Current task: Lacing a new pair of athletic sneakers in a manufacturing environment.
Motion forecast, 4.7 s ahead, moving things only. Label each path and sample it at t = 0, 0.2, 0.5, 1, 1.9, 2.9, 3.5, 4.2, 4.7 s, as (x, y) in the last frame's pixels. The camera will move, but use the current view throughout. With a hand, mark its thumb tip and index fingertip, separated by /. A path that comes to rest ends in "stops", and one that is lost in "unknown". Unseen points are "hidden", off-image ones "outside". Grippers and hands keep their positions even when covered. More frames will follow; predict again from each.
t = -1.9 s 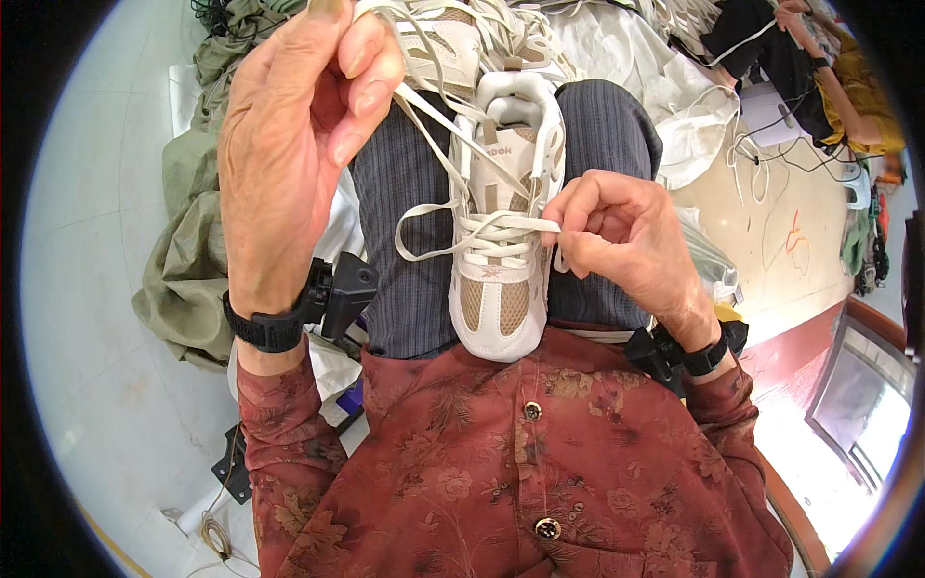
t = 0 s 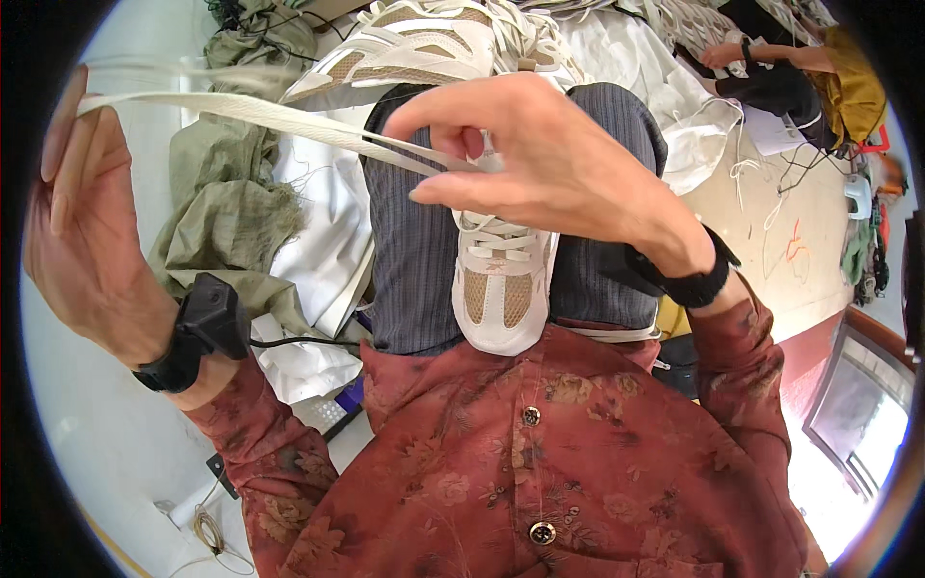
white and tan Reebok sneaker: (504, 246) (504, 245) (506, 219) (505, 226) (507, 225) (507, 215) (512, 233) (509, 216) (509, 216)
flat white shoelace: (318, 130) (318, 124) (467, 141) (472, 151) (473, 139) (472, 146) (494, 149) (459, 158) (445, 177)
right hand: (452, 182)/(440, 146) (410, 169)/(414, 166) (452, 35)/(447, 81) (461, 29)/(448, 84) (486, 21)/(458, 66) outside outside (518, 197)/(503, 161) (568, 143)/(533, 104)

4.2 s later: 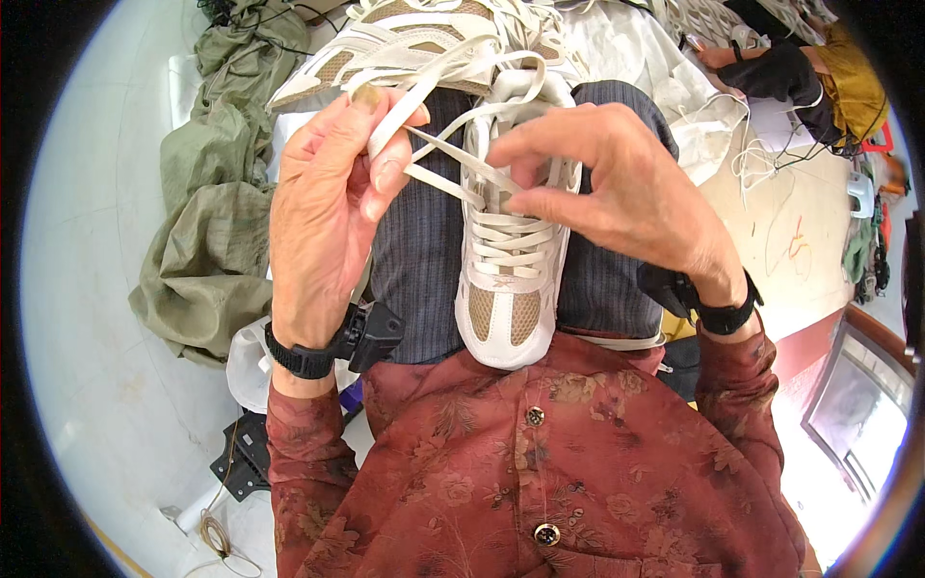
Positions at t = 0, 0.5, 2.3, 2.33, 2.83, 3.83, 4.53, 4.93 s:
flat white shoelace: (462, 162) (453, 183) (592, 243) (588, 245) (546, 273) (578, 128) (575, 124) (581, 121)
left hand: (357, 91)/(418, 109) (327, 89)/(389, 75) (422, 293)/(422, 281) (431, 295)/(431, 284) (470, 338)/(471, 328) (423, 452)/(430, 443) (384, 425)/(401, 420) (346, 423)/(358, 420)
right hand: (527, 203)/(511, 163) (585, 148)/(547, 103) (707, 285)/(698, 275) (704, 288)/(695, 278) (693, 318)/(684, 311) (709, 309)/(700, 298) (710, 303)/(702, 291) (706, 295)/(699, 284)

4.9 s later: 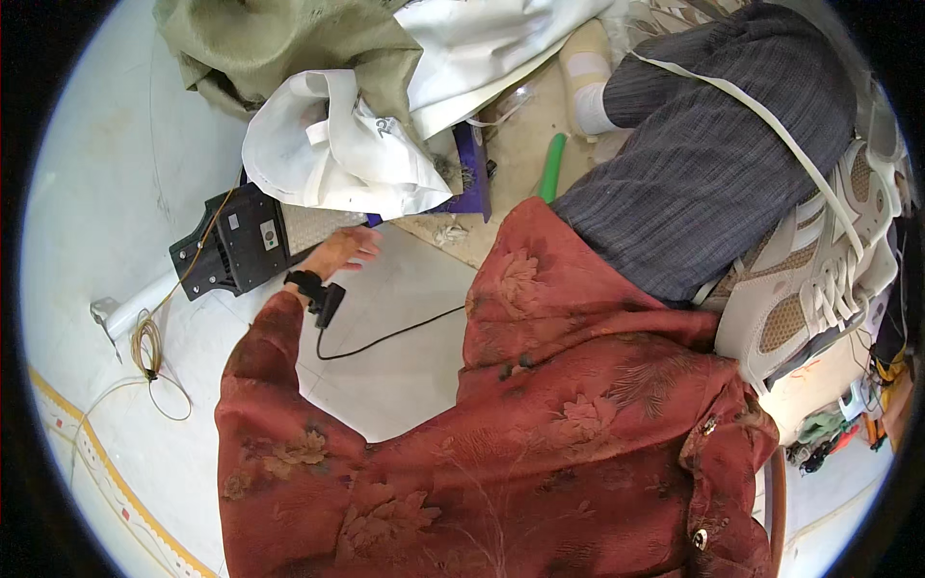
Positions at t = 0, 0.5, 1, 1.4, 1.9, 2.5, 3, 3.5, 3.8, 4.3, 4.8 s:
white and tan Reebok sneaker: (809, 272) (809, 272) (809, 272) (809, 272) (809, 272) (817, 253) (807, 244) (822, 257) (820, 254) stops
flat white shoelace: (802, 159) (801, 166) (807, 164) (774, 240) (801, 246) (821, 267) (824, 269) (820, 272) (832, 280) (881, 375) (875, 252)
left hand: (367, 240)/(378, 239) (365, 213)/(376, 216) (392, 193)/(396, 192) (573, 109)/(582, 123) (800, 200)/(801, 188) (866, 190)/(876, 196) (869, 200)/(867, 198) (898, 229)/(888, 216) unknown
right hand: (750, 355)/(750, 340) (751, 335)/(752, 321) (748, 305)/(749, 291) (840, 327)/(842, 307) (825, 404)/(829, 389) (833, 375)/(834, 357) (826, 321)/(835, 299) (824, 300)/(835, 285) (841, 301)/(847, 297) unknown

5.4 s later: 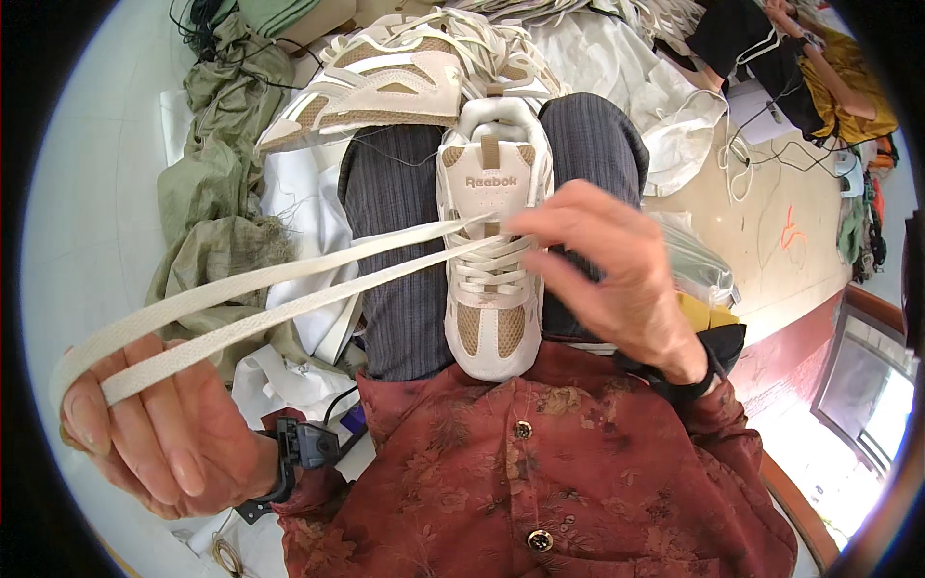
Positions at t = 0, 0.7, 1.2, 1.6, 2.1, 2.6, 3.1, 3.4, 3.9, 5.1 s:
flat white shoelace: (318, 267) (484, 221) (497, 247) (498, 246) (495, 273) (486, 232) (489, 254) (491, 250) (485, 250) (462, 247)
left hand: (101, 416)/(118, 431) (409, 213)/(414, 192) (414, 241)/(411, 272) (121, 243)/(143, 275) (49, 368)/(47, 359) (72, 395)/(64, 371) (411, 254)/(425, 247) (418, 255)/(435, 257) (431, 260)/(446, 265) (424, 252)/(442, 259)
right hand: (536, 257)/(531, 235) (753, 237)/(709, 236) (799, 180)/(786, 153) (792, 211)/(787, 193) (813, 215)/(809, 204) (613, 192)/(600, 187) (553, 233)/(553, 231) (546, 229)/(543, 231) (544, 224)/(544, 228) (508, 235)/(488, 214)

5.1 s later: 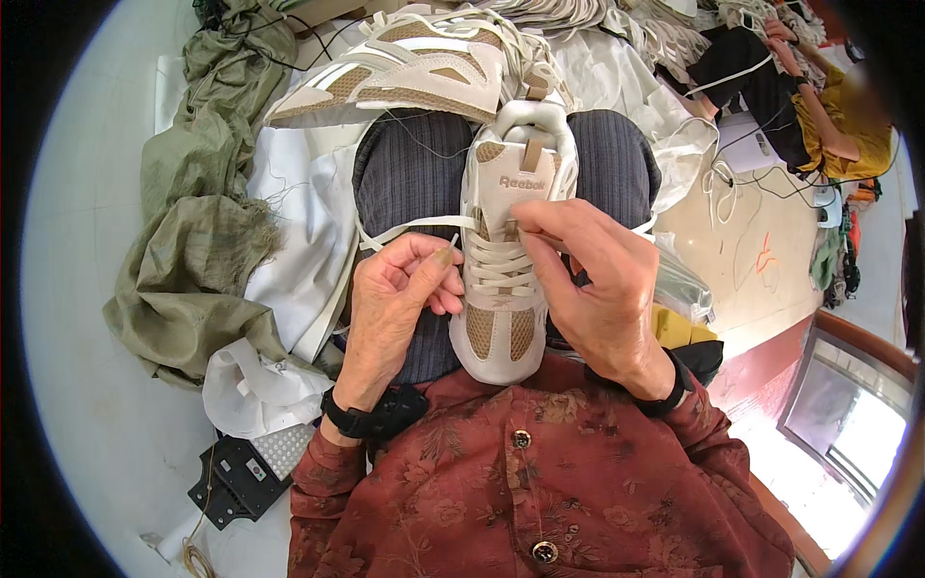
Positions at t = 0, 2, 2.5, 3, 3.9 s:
flat white shoelace: (491, 249) (530, 233) (524, 233) (494, 233) (430, 244)
left hand: (443, 251)/(458, 260) (432, 233)/(446, 246) (381, 215)/(404, 222) (247, 219)/(267, 208) (177, 304)/(183, 303)
right hand: (541, 240)/(529, 217) (636, 249)/(611, 212) (601, 265)/(586, 248) (586, 286)/(572, 275) (585, 229)/(573, 212)

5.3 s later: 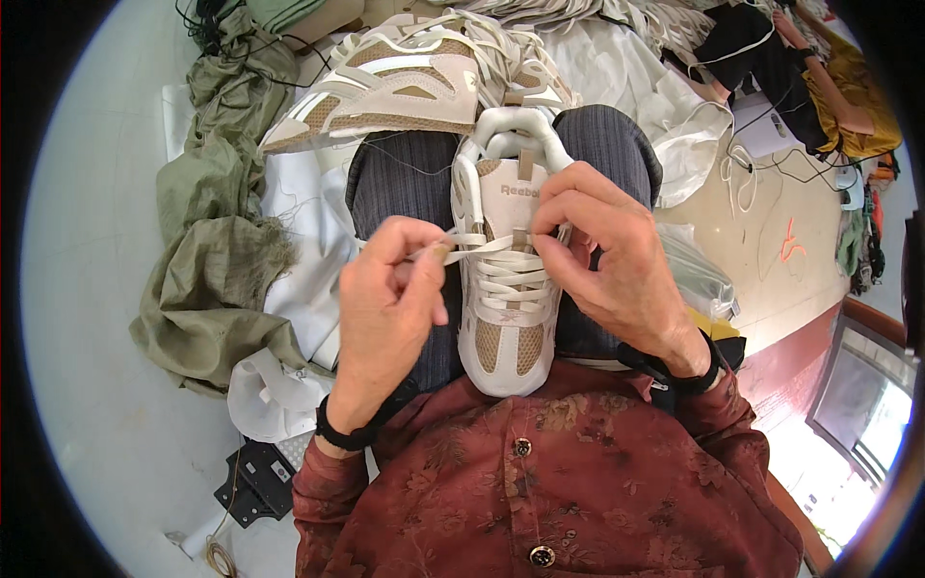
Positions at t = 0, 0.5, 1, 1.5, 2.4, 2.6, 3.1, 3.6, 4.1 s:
white and tan Reebok sneaker: (510, 253) (510, 244) (510, 244) (510, 244) (520, 250) stops
flat white shoelace: (491, 251) (478, 278) (514, 284) (511, 285) (518, 271) (524, 272) (529, 271) stops
left hand: (439, 248)/(444, 245) (462, 290)/(470, 281) (475, 263)/(473, 264) (477, 248)/(472, 252) (501, 244)/(500, 245) (506, 245)/(505, 247) (513, 245)/(509, 242) (511, 244)/(509, 244) (492, 249)/(499, 239)
right hand: (553, 239)/(550, 235) (514, 322)/(502, 296) (523, 358)/(528, 344) (522, 361)/(533, 348) (561, 236)/(566, 225) (568, 237)/(571, 232) (568, 241)/(566, 237) (565, 246)/(566, 239) (571, 248)/(575, 235)

